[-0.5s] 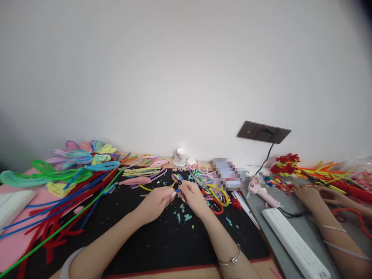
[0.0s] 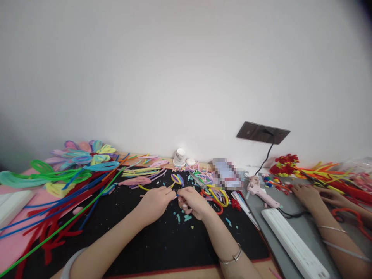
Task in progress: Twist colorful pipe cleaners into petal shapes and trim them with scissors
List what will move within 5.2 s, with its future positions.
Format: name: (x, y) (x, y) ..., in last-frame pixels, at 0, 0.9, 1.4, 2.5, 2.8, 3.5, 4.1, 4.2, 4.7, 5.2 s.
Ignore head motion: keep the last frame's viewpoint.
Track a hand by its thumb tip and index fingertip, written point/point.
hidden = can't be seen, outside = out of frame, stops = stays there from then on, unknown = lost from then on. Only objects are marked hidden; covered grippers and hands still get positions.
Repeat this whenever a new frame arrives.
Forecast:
red and yellow handled scissors: (215, 198) (215, 198) (215, 198) (209, 196) (214, 187) (195, 196) (194, 204) stops
blue and purple pipe cleaner petal: (176, 195) (176, 197) (176, 189) (164, 194) (164, 193) (164, 182) (172, 181) stops
left hand: (170, 197)/(171, 202) (174, 198)/(170, 207) (176, 194)/(171, 205) (172, 183)/(173, 189) (171, 183)/(174, 186) (165, 177)/(164, 182) (172, 180)/(171, 187) stops
right hand: (178, 194)/(182, 200) (176, 191)/(178, 199) (176, 189)/(180, 196) (217, 199)/(217, 194) (214, 195)/(215, 193) (189, 195)/(196, 200) (185, 204)/(195, 208) (185, 203)/(195, 208) (185, 203)/(195, 210) (185, 207)/(194, 209)

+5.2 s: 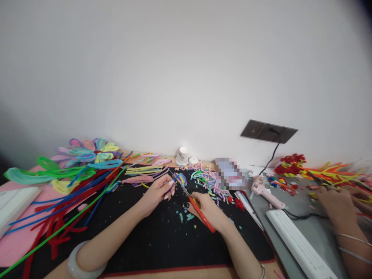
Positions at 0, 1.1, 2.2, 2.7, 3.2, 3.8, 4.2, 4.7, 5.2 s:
red and yellow handled scissors: (195, 205) (200, 196) (218, 194) stops
blue and purple pipe cleaner petal: (173, 182) (175, 187) (185, 171) hidden hidden hidden hidden hidden hidden
yellow and pink pipe cleaner pair: (146, 186) (146, 186) (146, 186) (146, 186) (155, 187) (163, 174) (164, 178) (166, 180) (167, 180)
left hand: (175, 180)/(172, 188) (176, 183)/(174, 190) (170, 181)/(168, 179) (163, 175)/(162, 182) (184, 209)/(173, 218) (177, 188)/(167, 200) (168, 176)/(169, 183) (165, 174)/(168, 174) (168, 176)/(166, 180)
right hand: (188, 206)/(197, 209) (194, 194)/(203, 202) (190, 175)/(190, 175) (187, 169)/(184, 170) (174, 186)/(169, 190) (176, 179)/(172, 179) (176, 184)/(172, 183) (177, 186)/(173, 185) (178, 188)/(175, 189)

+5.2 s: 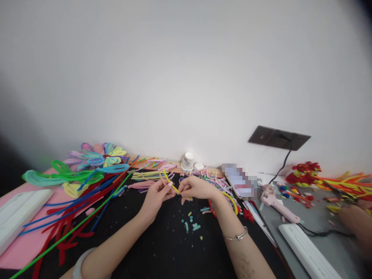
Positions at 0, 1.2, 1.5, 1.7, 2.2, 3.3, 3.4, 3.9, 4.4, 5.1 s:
yellow and pink pipe cleaner pair: (174, 188) (182, 190) (183, 190) (174, 193) (178, 205) (174, 219) stops
left hand: (174, 183)/(171, 187) (176, 185)/(173, 188) (180, 189)/(181, 187) (184, 197)/(185, 189) (180, 195)/(188, 198) (186, 200)/(183, 205) stops
right hand: (184, 196)/(181, 197) (199, 190)/(199, 188) (193, 193)/(193, 191) (191, 195)/(189, 194) (193, 195)/(191, 192) (187, 196)/(188, 199) (188, 195)/(188, 198) (190, 195)/(190, 197) (190, 195)/(190, 201) (189, 195)/(192, 199)

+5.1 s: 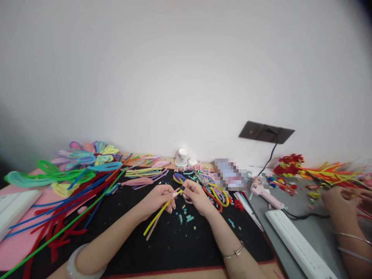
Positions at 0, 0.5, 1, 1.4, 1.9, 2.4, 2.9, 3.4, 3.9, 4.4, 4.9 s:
yellow and pink pipe cleaner pair: (163, 209) (162, 211) (164, 211) (162, 213) (169, 213) (172, 211) (174, 210) (172, 203) (173, 198) stops
left hand: (178, 193)/(174, 199) (180, 196)/(175, 202) (179, 194)/(177, 199) (180, 198)/(176, 206) (181, 202)/(179, 209) (180, 203)/(178, 213) (180, 204)/(175, 212) (177, 194)/(176, 201) (173, 192)/(174, 196) stops
right hand: (182, 188)/(185, 192) (183, 190)/(186, 194) (182, 190)/(185, 193) (180, 193)/(183, 197) (185, 187)/(186, 191) (183, 190)/(185, 191) (182, 190)/(184, 191) (182, 191)/(179, 192) (179, 198)/(180, 193) (178, 198)/(179, 202) (177, 198)/(180, 202)

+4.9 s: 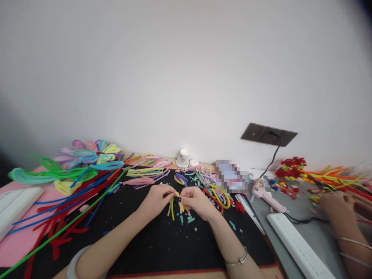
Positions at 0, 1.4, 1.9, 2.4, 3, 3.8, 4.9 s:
yellow and pink pipe cleaner pair: (176, 198) (179, 203) (180, 202) (179, 203) (180, 209) (176, 206) (178, 199)
left hand: (175, 193)/(177, 197) (183, 207)/(177, 216) (184, 204)/(175, 213) (183, 208)/(172, 217) (184, 212)/(178, 220) (180, 199)/(176, 206) (175, 192)/(179, 195)
right hand: (178, 199)/(182, 202) (182, 193)/(180, 195) (183, 191)/(181, 190) (182, 192)/(179, 191) (179, 193)/(180, 199) (182, 193)/(179, 193) (177, 200)/(180, 201)

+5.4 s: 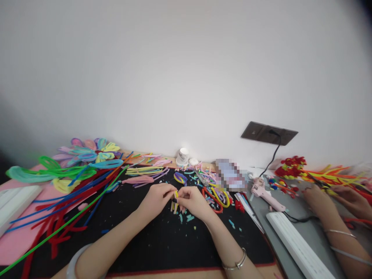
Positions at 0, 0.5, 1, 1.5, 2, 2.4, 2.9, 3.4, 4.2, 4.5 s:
yellow and pink pipe cleaner pair: (176, 198) (175, 198) (175, 196) (176, 198) (176, 199) (180, 190) (181, 188) (178, 190) (179, 194) (180, 190)
left hand: (174, 191)/(177, 195) (173, 191)/(176, 194) (173, 191)/(176, 194) (174, 191)/(178, 194) (174, 191)/(178, 194) (180, 191)/(184, 186) (181, 193)/(178, 201) (176, 193)/(182, 193) (180, 191)/(178, 202) (178, 189)/(175, 199)
right hand: (176, 200)/(177, 201) (174, 198)/(176, 200) (176, 198)/(179, 194) (175, 199)/(176, 201) (175, 200)/(177, 203) (180, 190)/(182, 196) (179, 189)/(179, 192) (185, 186)/(184, 188) (183, 191)/(183, 195) (182, 187)/(183, 190)

